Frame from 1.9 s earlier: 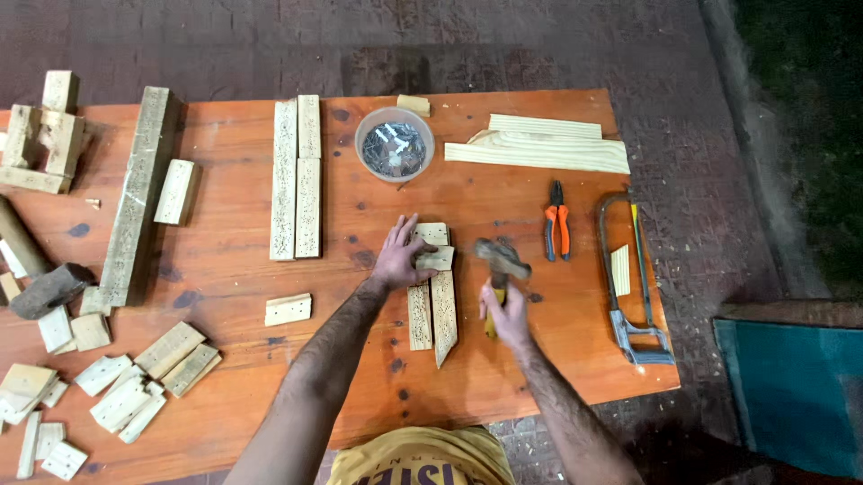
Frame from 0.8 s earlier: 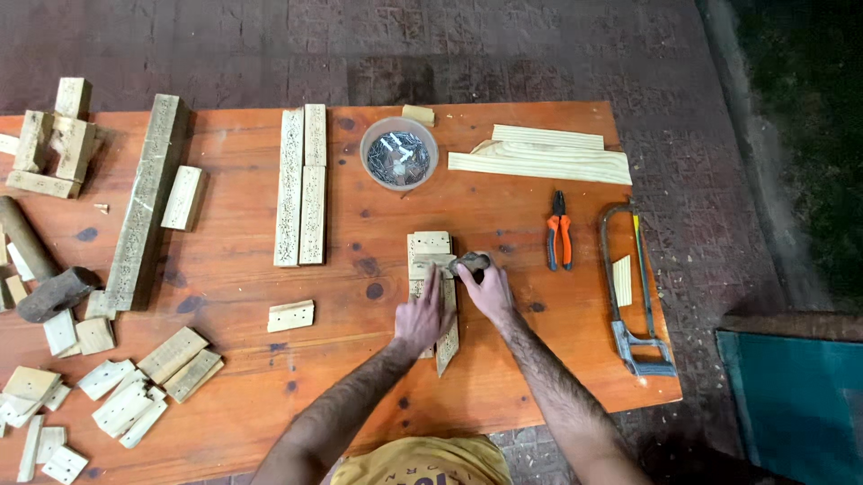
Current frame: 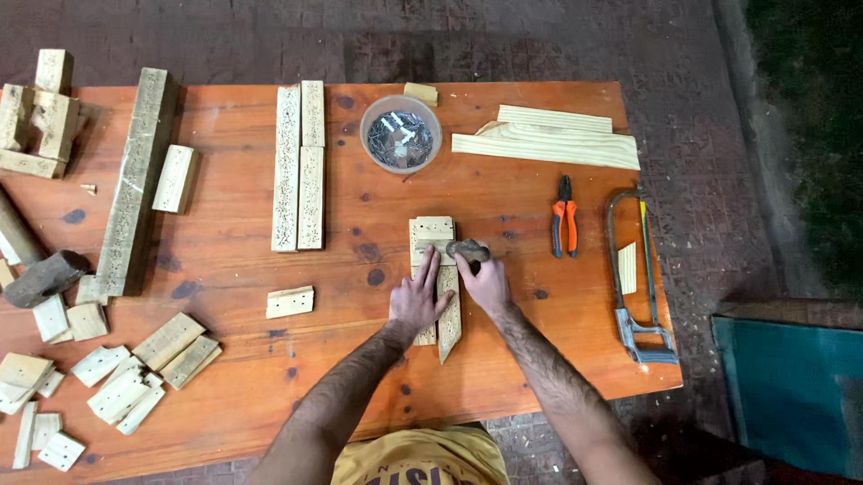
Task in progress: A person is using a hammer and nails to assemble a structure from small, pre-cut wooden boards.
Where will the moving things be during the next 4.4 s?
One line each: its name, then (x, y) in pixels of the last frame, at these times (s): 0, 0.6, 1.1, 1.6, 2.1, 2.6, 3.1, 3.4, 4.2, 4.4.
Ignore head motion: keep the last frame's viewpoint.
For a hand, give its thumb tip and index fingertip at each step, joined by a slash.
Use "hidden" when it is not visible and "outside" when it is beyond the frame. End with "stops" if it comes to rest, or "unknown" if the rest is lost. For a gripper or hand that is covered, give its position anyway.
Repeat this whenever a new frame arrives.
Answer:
yellow-handled hammer: (473, 260) (470, 259) (462, 261) (458, 260) (482, 240) (443, 255) stops
right hand: (456, 254)/(463, 249) (455, 254)/(468, 245) (446, 259)/(460, 250) (444, 258)/(457, 247) (476, 258)/(485, 255) (446, 265)/(455, 264) (444, 270)/(448, 267) (442, 267)/(445, 268) stops

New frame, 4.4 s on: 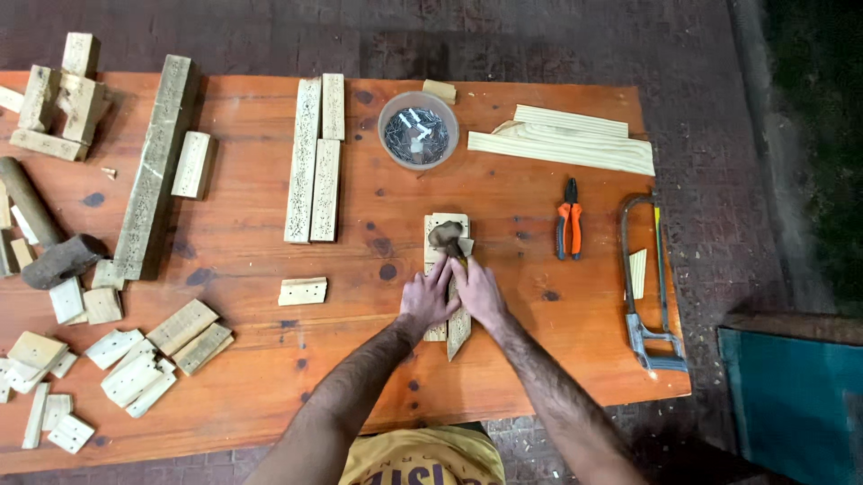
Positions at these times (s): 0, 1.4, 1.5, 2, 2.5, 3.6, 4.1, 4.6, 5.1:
yellow-handled hammer: (453, 251) (511, 246) (513, 244) (509, 242) (514, 250) stops
left hand: (457, 299)/(452, 259) (441, 266)/(445, 251) (440, 257)/(439, 248) (444, 254)/(442, 250) (449, 263)/(442, 241) (446, 230)/(445, 228) (447, 232)/(445, 227) (448, 231)/(446, 226) (420, 247)/(419, 236)
right hand: (456, 260)/(459, 266) (506, 252)/(520, 251) (508, 251)/(523, 252) (506, 250)/(521, 239) (468, 257)/(473, 240) (467, 225)/(463, 217) (467, 227)/(464, 221) (468, 228)/(463, 220) (426, 246)/(421, 241)

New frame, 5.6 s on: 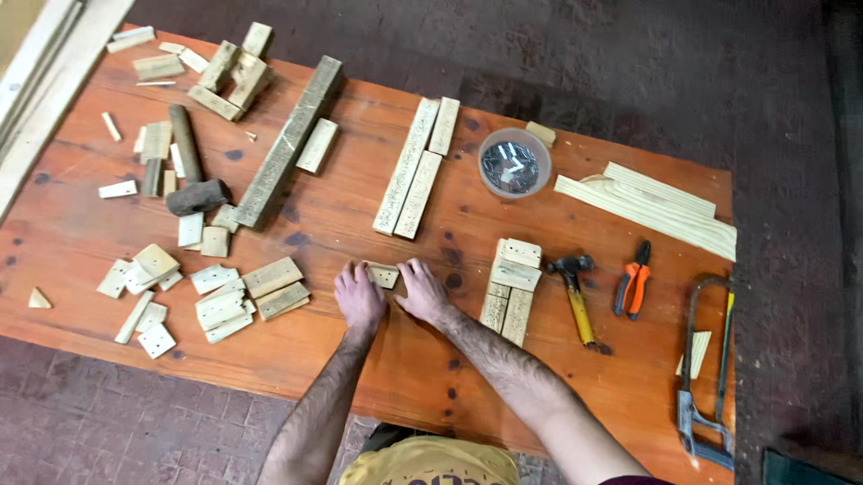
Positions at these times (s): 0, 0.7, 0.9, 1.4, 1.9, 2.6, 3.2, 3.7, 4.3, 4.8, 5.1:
small wooden board with holes: (382, 276) (445, 267) (478, 273) (508, 289) stops
left hand: (375, 288)/(366, 265) (428, 282)/(428, 257) (460, 284)/(463, 261) (491, 299)/(493, 273) (494, 311)/(497, 284) (493, 309)/(498, 282) (491, 308)/(498, 286) (498, 296)/(501, 277) (496, 210)/(499, 206) (516, 176)/(516, 178) (516, 175)/(516, 174)
right hand: (396, 298)/(398, 270) (453, 285)/(460, 254) (485, 290)/(495, 261) (517, 305)/(534, 279) (519, 317)/(541, 287) (520, 315)/(534, 292) (521, 310)/(531, 292) (527, 300)/(534, 290) (538, 226)/(538, 223) (535, 171)/(535, 171) (534, 170)/(533, 172)

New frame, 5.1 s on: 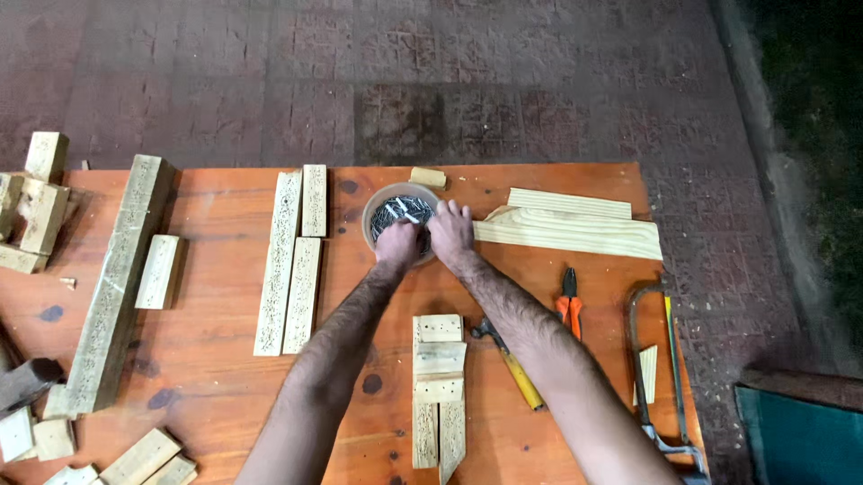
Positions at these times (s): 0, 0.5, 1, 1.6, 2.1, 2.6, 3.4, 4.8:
left hand: (418, 236)/(418, 233) (414, 234)/(415, 236) (415, 236)/(412, 238) (418, 239)/(419, 238) (423, 249)/(428, 241) (411, 324)/(409, 318) (424, 389)/(426, 385) (430, 399)/(432, 393)
right hand: (434, 229)/(434, 230) (431, 230)/(431, 230) (430, 232)/(429, 229) (431, 244)/(427, 232) (435, 253)/(425, 237) (451, 338)/(448, 331) (463, 386)/(463, 381) (462, 398)/(457, 397)

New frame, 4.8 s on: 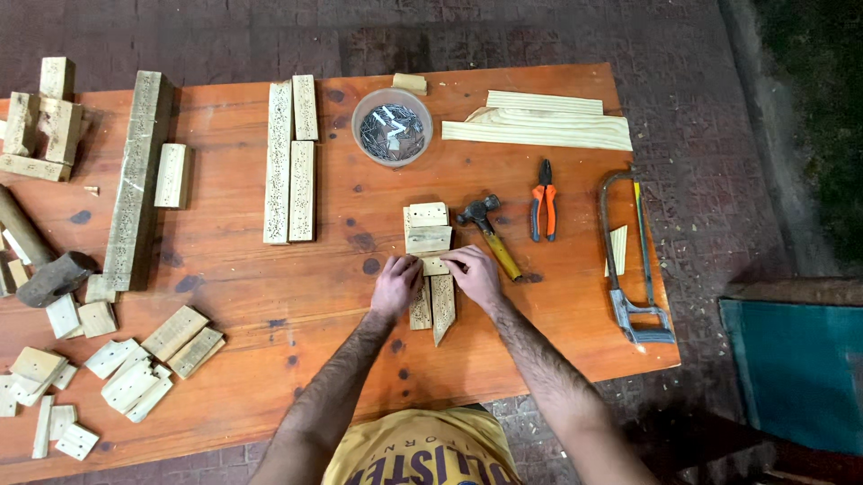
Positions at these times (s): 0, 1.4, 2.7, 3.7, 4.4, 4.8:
yellow-handled hammer: (491, 236) (491, 236) (491, 235) (499, 253) (460, 256) (463, 261)
left hand: (420, 270)/(421, 265) (422, 266)/(422, 266) (440, 275)/(438, 251) (441, 276)/(437, 246) stops
right hand: (446, 260)/(441, 259) (442, 258)/(442, 256) (491, 248)/(496, 228) (500, 270)/(509, 279) (470, 278)/(484, 276) (472, 273)/(478, 276)

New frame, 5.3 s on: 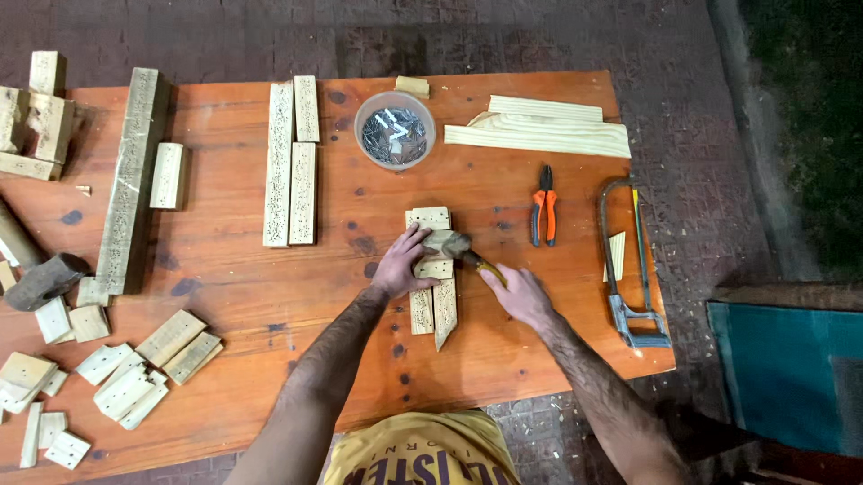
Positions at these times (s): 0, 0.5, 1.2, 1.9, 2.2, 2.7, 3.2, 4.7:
yellow-handled hammer: (475, 261) (464, 267) (458, 276) (464, 272) (469, 263) (460, 271) (451, 283) (489, 238)
left hand: (437, 283)/(435, 252) (437, 285)/(434, 253) (437, 283)/(430, 255) (437, 282)/(432, 253) (438, 284)/(434, 252) (420, 281)/(419, 261) (419, 282)/(418, 261) (425, 271)/(423, 267)
right hand: (482, 274)/(490, 276) (476, 281)/(487, 280) (467, 289)/(482, 286) (474, 285)/(487, 283) (481, 277)/(478, 278) (459, 290)/(468, 282) (449, 300)/(457, 294) (486, 252)/(499, 244)

